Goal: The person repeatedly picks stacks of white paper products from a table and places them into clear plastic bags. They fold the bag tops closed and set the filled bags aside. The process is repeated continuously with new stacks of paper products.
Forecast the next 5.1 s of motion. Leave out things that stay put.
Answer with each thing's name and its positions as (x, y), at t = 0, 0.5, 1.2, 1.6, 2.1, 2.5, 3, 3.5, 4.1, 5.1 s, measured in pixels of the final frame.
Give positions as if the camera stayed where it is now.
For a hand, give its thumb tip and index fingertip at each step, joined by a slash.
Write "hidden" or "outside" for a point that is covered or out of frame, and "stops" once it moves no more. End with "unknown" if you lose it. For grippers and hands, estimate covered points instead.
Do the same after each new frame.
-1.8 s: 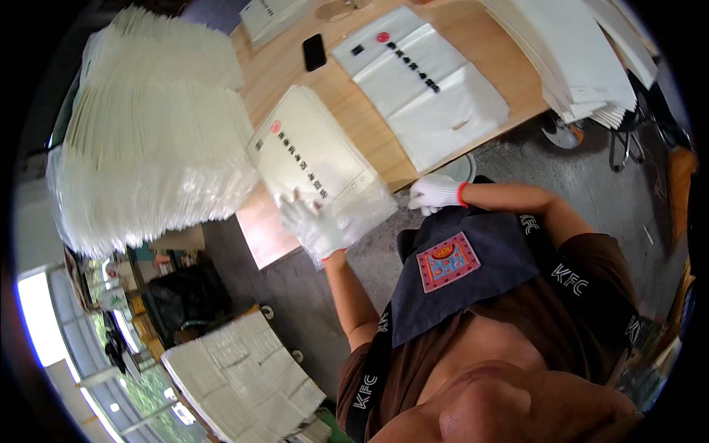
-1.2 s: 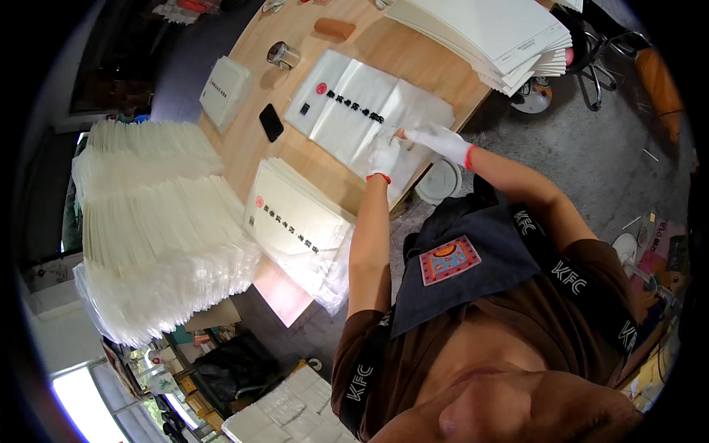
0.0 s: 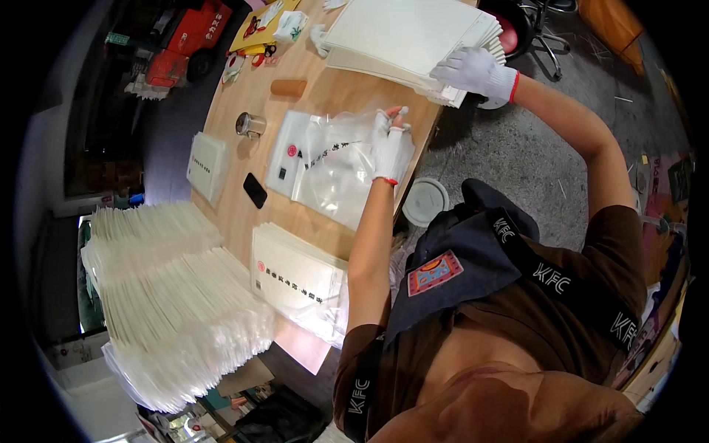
clear printed plastic bag: (346, 164) (339, 182) (332, 213) (325, 218) (330, 210) (333, 181) (341, 186) (371, 204) (361, 192) (303, 289)
white paper envelope: (410, 33) (409, 124) (399, 179) (390, 192) (371, 196) (355, 184) (371, 196) (371, 200) (354, 185) (298, 284)
clear printed plastic bag: hidden (290, 168) (290, 168) (290, 168) (290, 168) (290, 168) (290, 168) (290, 168) (290, 168) (320, 185)
left hand: (400, 112)/(402, 110) (392, 156)/(394, 149) (379, 207)/(374, 183) (338, 197)/(336, 185) (398, 232)/(400, 221) (394, 170)/(396, 153) (391, 208)/(381, 201) (408, 281)/(402, 281) (383, 254)/(381, 252) (377, 193)/(371, 189)
right hand: (452, 80)/(438, 71) (462, 117)/(447, 108) (442, 170)/(448, 162) (440, 185)/(444, 173) (401, 172)/(396, 174) (380, 174)/(371, 160) (404, 150)/(395, 138) (476, 209)/(483, 200) (426, 174)/(425, 176) (410, 226)/(412, 224)

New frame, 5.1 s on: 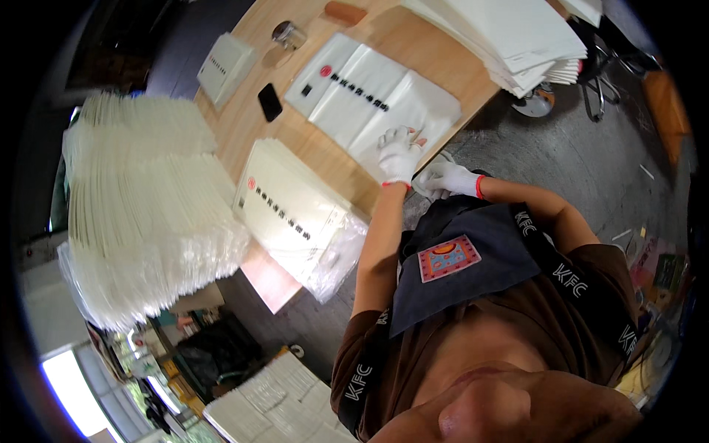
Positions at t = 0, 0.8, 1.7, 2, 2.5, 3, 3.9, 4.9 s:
clear printed plastic bag: (371, 105) (385, 107) (414, 89) (401, 105) (429, 107) (401, 113) (387, 133) (395, 134)
white paper envelope: (512, 28) (512, 28) (520, 18) (522, 56) (503, 71) (472, 128) (399, 143) (403, 152)
left hand: (409, 141)/(405, 135) (368, 86)/(366, 81) (471, 76)/(468, 68) (462, 63)/(471, 67) (499, 141)/(476, 93) (437, 152)/(434, 116) (428, 193)/(418, 171) (391, 216)/(387, 222)
right hand: (429, 186)/(432, 186) (441, 117)/(442, 114) (519, 74)/(520, 65) (508, 122)/(510, 105) (494, 109)/(499, 96) (485, 136)/(489, 129) (454, 141)/(447, 114) (477, 161)/(482, 157)

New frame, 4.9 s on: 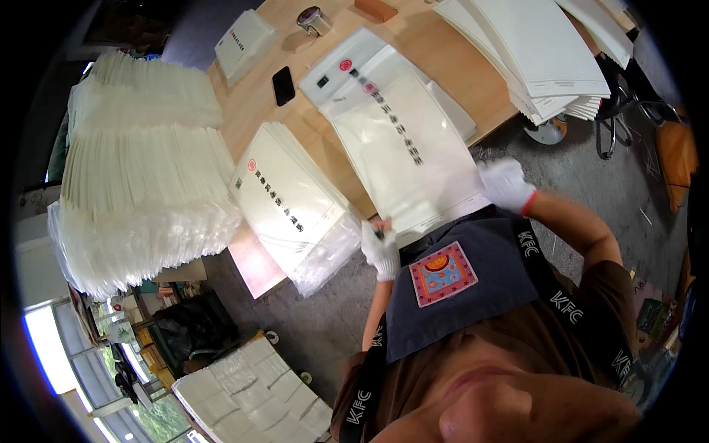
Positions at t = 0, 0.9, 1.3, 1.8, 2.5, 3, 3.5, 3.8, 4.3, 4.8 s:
clear printed plastic bag: (404, 142) (330, 173) (285, 205) (294, 205) stops
white paper envelope: (410, 161) (327, 161) (279, 192) (288, 196) stops
clear printed plastic bag: (352, 66) (352, 66) (352, 66) (388, 105) (387, 100) (389, 99) (388, 108) (384, 116) (369, 118) (386, 111)
white paper envelope: (537, 47) (537, 47) (537, 47) (537, 47) (537, 47) (537, 47) (530, 76) (496, 109) (456, 126) (414, 125)
left hand: (387, 222)/(382, 228) (335, 243)/(313, 235) (294, 259)/(276, 253) (423, 143)/(417, 140) (419, 99)/(422, 88) (441, 111)/(440, 103) (484, 88)/(488, 89) (464, 132)/(460, 108) (361, 93)/(368, 65) (456, 158)/(466, 148)
right hand: (482, 180)/(487, 176) (413, 177)/(407, 175) (347, 229)/(348, 222) (438, 189)/(438, 192) (432, 117)/(429, 104) (518, 109)/(513, 92) (519, 143)/(523, 126) (546, 131)/(529, 112) (509, 165)/(512, 151) (437, 137)/(438, 127)

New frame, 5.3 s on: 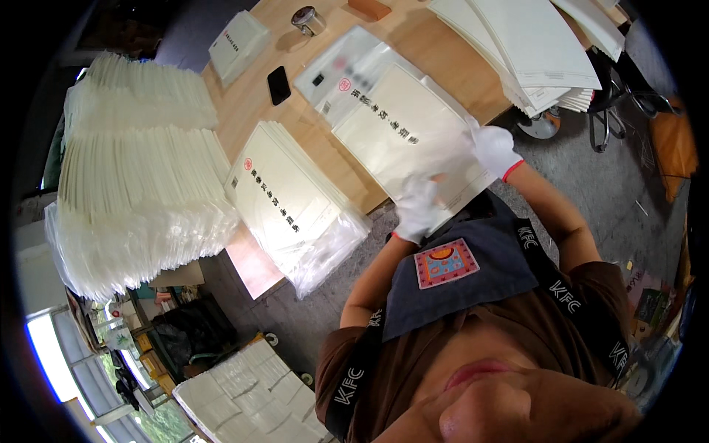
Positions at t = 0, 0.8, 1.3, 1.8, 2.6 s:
clear printed plastic bag: (399, 133) (416, 142) (282, 195) (289, 203) (289, 203)
white paper envelope: (412, 150) (411, 129) (272, 184) (282, 193) (282, 193)
clear printed plastic bag: (343, 64) (343, 64) (343, 64) (343, 64) (391, 102)
left hand: (429, 186)/(428, 180) (400, 224)/(400, 220) (279, 262)/(266, 254) (338, 192)/(321, 179) (357, 84)/(353, 72)
right hand: (473, 141)/(470, 125) (508, 182)/(510, 181) (343, 192)/(346, 194) (410, 209)/(410, 209) (438, 121)/(447, 124)

